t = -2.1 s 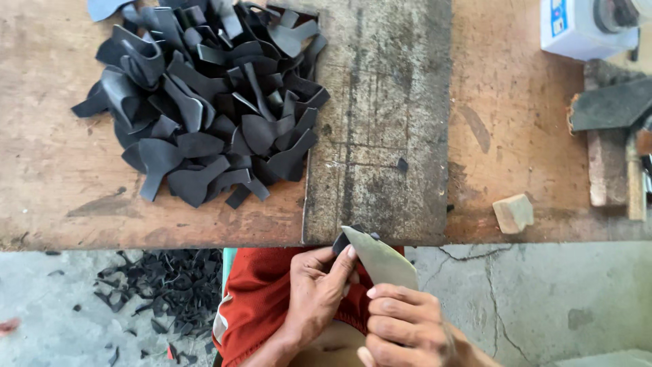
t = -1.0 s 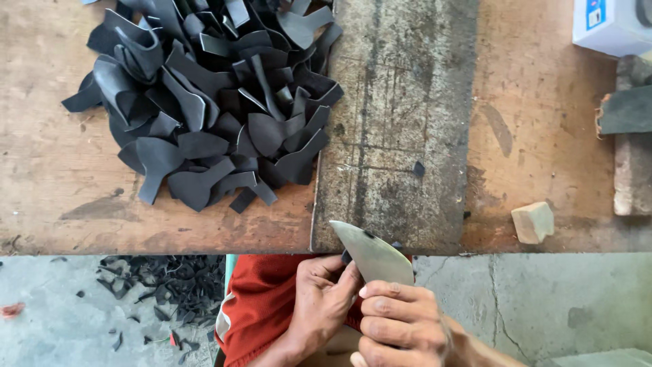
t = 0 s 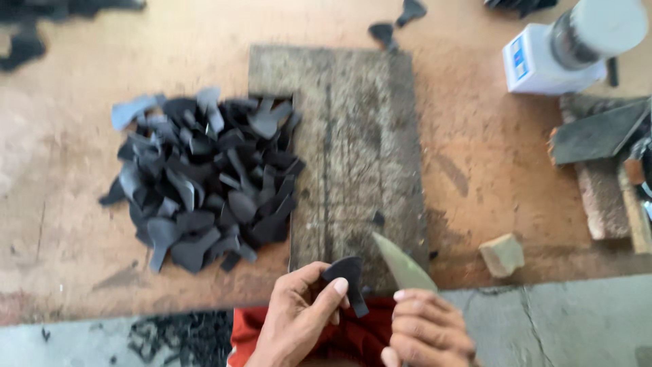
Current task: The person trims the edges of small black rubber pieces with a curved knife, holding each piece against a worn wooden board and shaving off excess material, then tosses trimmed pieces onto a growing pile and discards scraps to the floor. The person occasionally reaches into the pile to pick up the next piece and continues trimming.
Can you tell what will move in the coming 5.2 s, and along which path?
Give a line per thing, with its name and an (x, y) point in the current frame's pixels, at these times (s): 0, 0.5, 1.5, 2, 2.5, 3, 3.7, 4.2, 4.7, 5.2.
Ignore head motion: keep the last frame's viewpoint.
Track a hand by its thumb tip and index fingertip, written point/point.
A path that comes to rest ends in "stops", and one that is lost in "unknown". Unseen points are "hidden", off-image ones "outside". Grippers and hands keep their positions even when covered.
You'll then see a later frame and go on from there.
curved knife with red grip: (416, 283) (401, 306) (546, 321) (509, 296) (513, 290) (549, 295) (533, 307) (522, 301) (539, 289) (534, 311)
black fan-shaped rubber piece: (348, 279) (415, 132) stops
left hand: (348, 284)/(350, 289) (363, 190)/(375, 165) (489, 302)/(472, 260) (461, 297)/(455, 262) (460, 297)/(451, 269) (468, 300)/(460, 261) (436, 289)/(454, 265) stops
right hand: (382, 341)/(399, 341) (384, 361)/(392, 358) (500, 351)/(516, 358) (477, 334)/(491, 341) (480, 329)/(492, 334) (559, 301)/(533, 298) (615, 310)/(598, 322) (607, 302)/(591, 316) (596, 308)/(574, 309) (495, 344)/(513, 353)

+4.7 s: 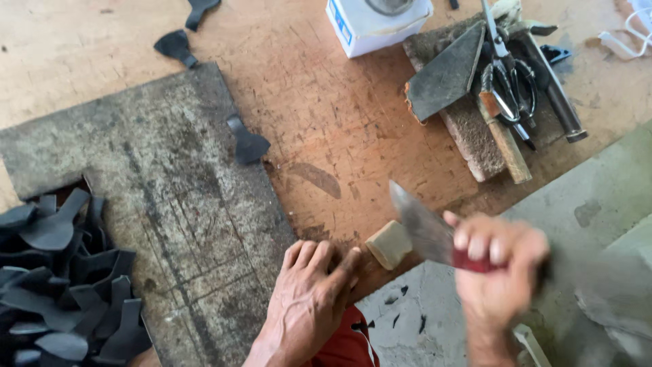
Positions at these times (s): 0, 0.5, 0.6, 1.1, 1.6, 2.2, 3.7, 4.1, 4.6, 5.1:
curved knife with red grip: (440, 240) (430, 276) (399, 258) (410, 268) (453, 297) (416, 229) (382, 231) (318, 287) (310, 355) (303, 360)
black fan-shaped rubber piece: hidden hidden hidden hidden hidden hidden (279, 267) (317, 316) (263, 327) (256, 327)
left hand: (350, 282)/(357, 250) (349, 283)/(357, 252) (353, 285)/(354, 252) (348, 286)/(356, 250) (339, 286)/(363, 250) (286, 195)/(261, 151) (271, 288)/(263, 257) (320, 331)/(321, 324) (260, 333)/(279, 332) (257, 325)/(276, 323)
right hand: (489, 240)/(473, 248) (403, 326)/(421, 328) (381, 319)/(398, 319) (389, 328)/(406, 326) (512, 252)/(507, 272) (514, 218)/(483, 242) (476, 258)/(462, 248) (374, 360)/(374, 347) outside outside

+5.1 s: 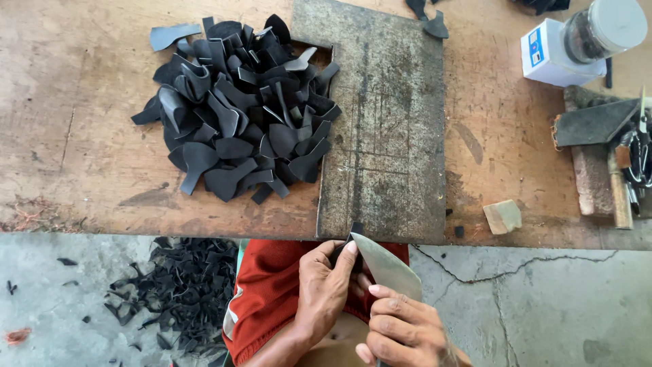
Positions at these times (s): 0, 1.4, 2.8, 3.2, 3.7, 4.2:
curved knife with red grip: (397, 280) (374, 264) (359, 256) (376, 224) (398, 278) (390, 274)
black fan-shaped rubber piece: (348, 247) (347, 249) (337, 263) (352, 263) (334, 246) (334, 245)
left hand: (353, 244)/(363, 253) (346, 248)/(359, 252) (346, 271)/(354, 276) (346, 281)/(352, 297) (340, 251)/(347, 259) (349, 249)/(361, 270)
right hand: (358, 334)/(378, 339) (343, 325)/(360, 325) (326, 322)/(343, 317) (339, 292)/(354, 282) (364, 349)/(384, 341) (349, 336)/(370, 334)

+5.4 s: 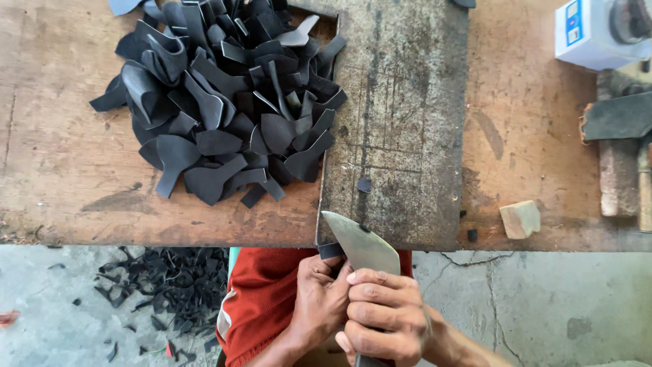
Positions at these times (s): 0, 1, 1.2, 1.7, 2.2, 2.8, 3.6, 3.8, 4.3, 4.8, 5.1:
curved knife with red grip: (374, 259) (425, 248) (405, 277) (402, 275) (408, 275) (376, 239) (420, 244) (400, 247) (433, 243) (448, 258) (479, 248)
black fan-shaped rubber piece: (334, 249) (339, 241) (337, 234) (346, 235) (352, 231) (350, 251) (377, 223) (418, 114) outside stops
left hand: (356, 257)/(366, 267) (334, 253)/(344, 254) (335, 245)/(352, 256) (360, 243)/(365, 264) (363, 238)/(372, 259) (365, 262)/(375, 268) (385, 231)/(385, 243) (434, 114)/(416, 120) (374, 191)/(401, 162) (375, 183)/(410, 144) (449, 265)/(484, 244)
right hand: (332, 325)/(352, 324) (384, 304)/(398, 307) (361, 347)/(386, 346) (353, 340)/(377, 337) (367, 338)/(388, 338) (342, 310)/(361, 305) (388, 303)/(401, 298) (379, 291)/(381, 288) (393, 300)/(407, 296) (411, 311)/(424, 314) (455, 299)/(449, 303)

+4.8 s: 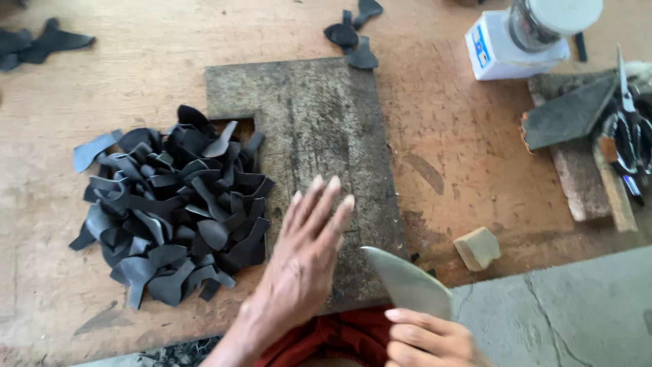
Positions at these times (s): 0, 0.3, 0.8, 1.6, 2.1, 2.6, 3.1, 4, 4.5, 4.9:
curved knife with red grip: (420, 296) (437, 285) (405, 273) (374, 321) (368, 325) (373, 333) (365, 324) (372, 333) (356, 315) (355, 265)
black fan-shaped rubber piece: (246, 247) (246, 247) (236, 239) (318, 306) (321, 299) (320, 301) (321, 302) (323, 305) (321, 308) (330, 313)
left hand: (330, 239)/(351, 197) (412, 307)/(438, 281) (249, 270)/(256, 220) (317, 310)/(317, 307) (334, 291)/(346, 302) (332, 290)/(346, 301) (339, 294)/(348, 313) (337, 301)/(349, 307) (342, 303)/(351, 319) (340, 310)/(352, 329)
right hand: (391, 359)/(403, 360) (422, 343)/(416, 348) (368, 345)/(388, 347) outside outside outside outside outside outside (333, 324)/(345, 316)

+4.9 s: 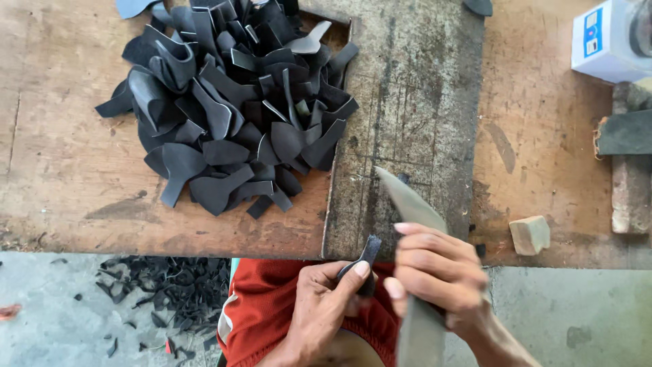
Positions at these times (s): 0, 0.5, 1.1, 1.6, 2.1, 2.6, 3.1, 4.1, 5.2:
curved knife with red grip: (420, 222) (426, 290) (413, 295) (411, 289) (414, 295) (396, 280) (421, 228) (414, 288) (405, 282)
black fan-shaped rubber piece: (362, 267) (350, 244) (348, 238) (344, 242) (351, 241) (346, 250) (344, 242) (334, 227) (353, 234)
left hand: (364, 267)/(369, 289) (354, 254)/(365, 260) (356, 246)/(371, 273) (362, 249)/(369, 272) (368, 250)/(376, 275) (368, 261)/(371, 282) (357, 252)/(373, 273) (328, 246)/(330, 253) (367, 248)/(372, 277)
right hand: (381, 277)/(397, 272) (389, 366)/(409, 362) (370, 360)/(391, 359) (361, 360)/(384, 350) (362, 360)/(384, 354) (356, 350)/(376, 348) (380, 291)/(395, 284) (372, 361)/(395, 361) (356, 348)/(377, 343)

